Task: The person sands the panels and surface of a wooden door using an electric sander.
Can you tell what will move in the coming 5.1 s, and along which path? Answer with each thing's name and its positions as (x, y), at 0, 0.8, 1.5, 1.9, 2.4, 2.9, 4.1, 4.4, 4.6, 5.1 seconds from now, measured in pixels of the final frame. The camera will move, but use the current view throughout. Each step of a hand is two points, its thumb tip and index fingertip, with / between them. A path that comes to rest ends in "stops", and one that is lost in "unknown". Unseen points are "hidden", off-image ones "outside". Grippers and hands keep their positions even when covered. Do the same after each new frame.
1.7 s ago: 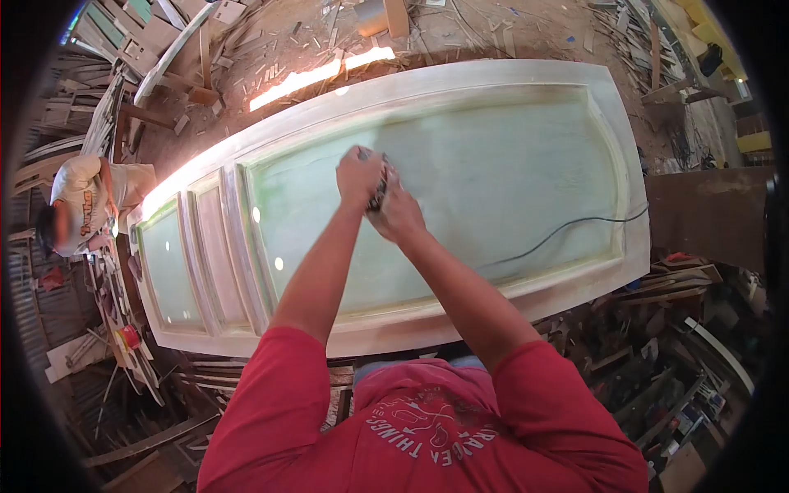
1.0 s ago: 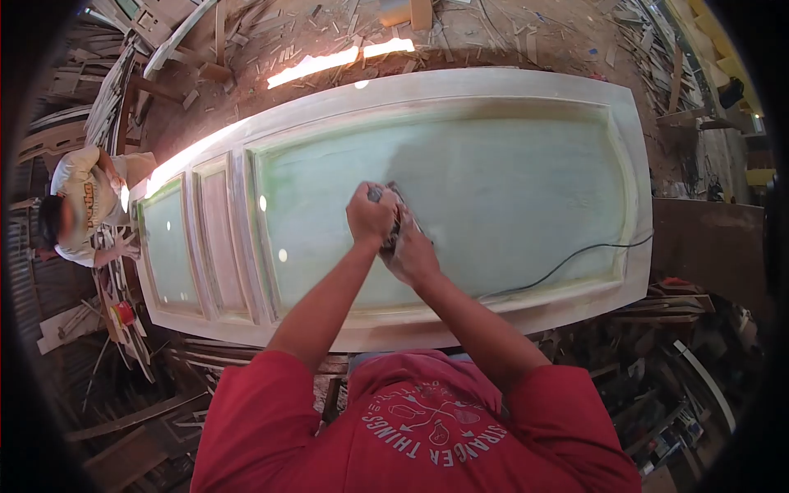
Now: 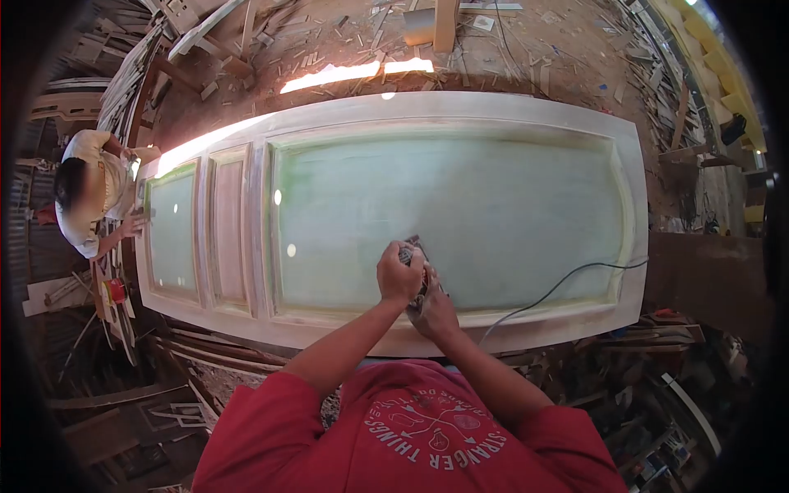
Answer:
corded electric sander: (418, 274) (382, 188) (393, 260) (376, 195) (398, 258) (396, 244) (388, 276) (375, 226) (368, 194) (385, 241)
left hand: (417, 248)/(408, 248) (376, 160)/(370, 162) (390, 236)/(383, 233) (371, 167)/(364, 166) (393, 232)/(386, 232) (390, 220)/(383, 219) (385, 253)/(379, 254) (366, 200)/(361, 201) (360, 169)/(355, 170) (378, 216)/(371, 219)
right hand: (404, 301)/(431, 258) (365, 210)/(391, 175) (382, 285)/(402, 250) (355, 216)/(377, 182) (385, 283)/(404, 247) (383, 272)/(406, 233) (384, 307)/(403, 265) (365, 252)/(384, 212) (351, 219)/(374, 181) (374, 272)/(394, 231)

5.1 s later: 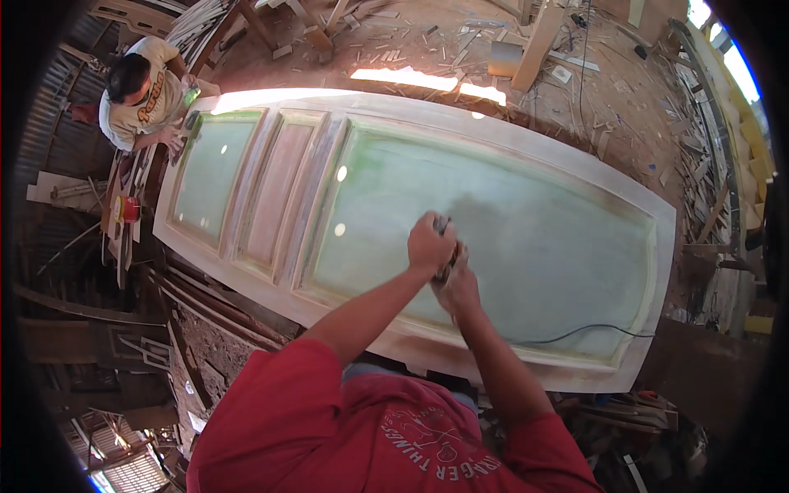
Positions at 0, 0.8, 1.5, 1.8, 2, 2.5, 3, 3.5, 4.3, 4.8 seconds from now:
corded electric sander: (448, 249) (439, 217) (439, 273) (436, 284) (436, 247) (432, 190) (419, 285) (417, 224) (422, 256) (413, 255)
left hand: (449, 224)/(441, 224) (440, 190)/(433, 190) (441, 249)/(432, 248) (439, 260)/(430, 258) (437, 224)/(428, 223) (432, 163)/(424, 162) (419, 260)/(411, 259) (417, 198)/(410, 199) (424, 233)/(415, 232) (413, 231)/(406, 230)
right hand: (428, 275)/(458, 242) (421, 237)/(451, 205) (421, 301)/(454, 265) (418, 314)/(451, 276) (420, 274)/(449, 240) (414, 209)/(441, 179) (404, 314)/(433, 276) (402, 245)/(429, 212) (406, 281)/(433, 248) (398, 282)/(425, 244)

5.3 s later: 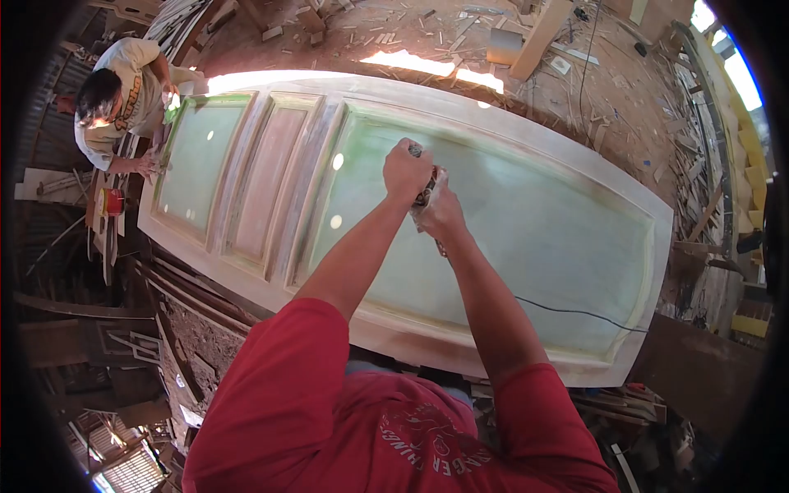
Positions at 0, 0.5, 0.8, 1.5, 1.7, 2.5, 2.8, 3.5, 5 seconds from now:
corded electric sander: (424, 182) (427, 270) (422, 283) (426, 195) (425, 229) (415, 207) (436, 182) (446, 277) (521, 279)
left hand: (426, 154)/(416, 152) (430, 244)/(421, 242) (423, 257)/(417, 254) (425, 165)/(417, 163) (424, 201)/(415, 199) (416, 179)/(409, 179) (438, 156)/(429, 154) (457, 266)/(432, 242) (523, 281)/(515, 263)
right hand: (408, 201)/(434, 171) (410, 295)/(441, 259) (407, 310)/(436, 273) (409, 215)/(436, 181) (407, 252)/(436, 219) (402, 229)/(428, 196) (417, 202)/(446, 173) (420, 354)/(436, 318) (583, 339)/(588, 342)

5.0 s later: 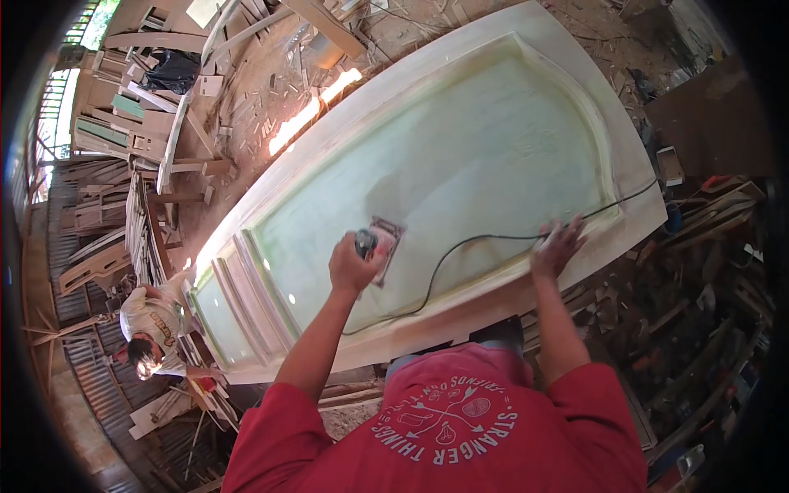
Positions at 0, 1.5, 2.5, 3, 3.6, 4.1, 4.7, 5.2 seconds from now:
corded electric sander: (380, 250) (377, 275) (365, 219) (354, 268) (349, 179) (358, 256) (365, 194) (371, 219)
left hand: (380, 251)/(361, 245) (381, 276)/(360, 270) (371, 213)/(348, 208) (354, 273)/(338, 262) (360, 167)/(336, 163) (360, 254)/(342, 249) (371, 183)/(349, 174) (380, 209)/(357, 205)
right hand: (546, 223)/(555, 221) (518, 236)/(530, 215) stops

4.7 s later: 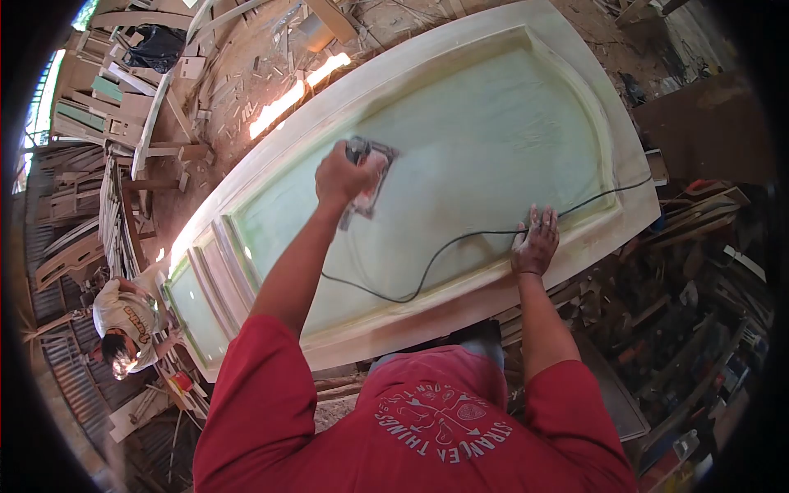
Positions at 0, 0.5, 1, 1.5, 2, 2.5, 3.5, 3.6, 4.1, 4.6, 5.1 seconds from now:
corded electric sander: (369, 174) (376, 202) (392, 254) (423, 148) (410, 226) (410, 224) (397, 242) (394, 255) (417, 177) (422, 138) (418, 260)
left hand: (377, 162)/(351, 152) (387, 191)/(360, 186) (398, 263)/(379, 246) (434, 132)/(409, 121) (421, 226)/(395, 222) (420, 228)/(395, 217) (402, 251)/(381, 238) (397, 266)/(381, 248) (418, 178)/(399, 160) (436, 129)/(405, 115) (415, 276)/(408, 250)

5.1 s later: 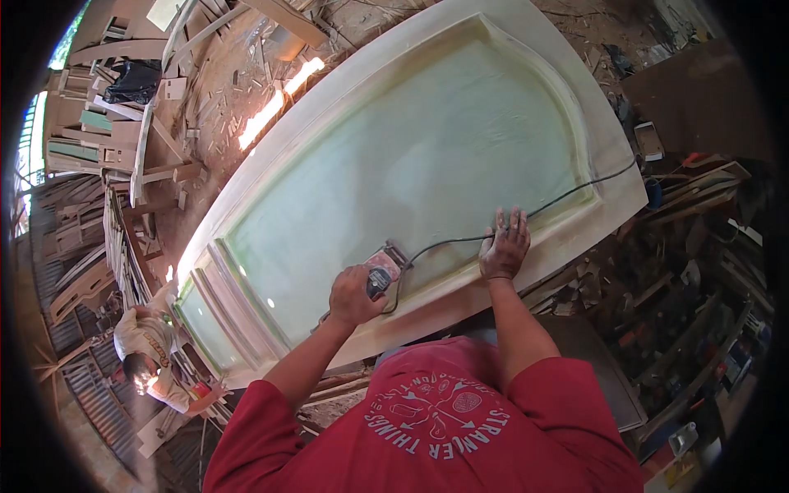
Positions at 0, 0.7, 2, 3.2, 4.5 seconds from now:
corded electric sander: (382, 276) (360, 142) (351, 156) (358, 180) (359, 232)
left hand: (380, 290)/(371, 268) (373, 128)/(345, 120) (361, 143)/(337, 137) (365, 169)/(339, 169) (354, 207)/(330, 211)
right hand: (490, 229)/(501, 208) (490, 229)/(500, 208) (490, 230)/(501, 208) (490, 230)/(499, 208) (366, 245)/(376, 230)

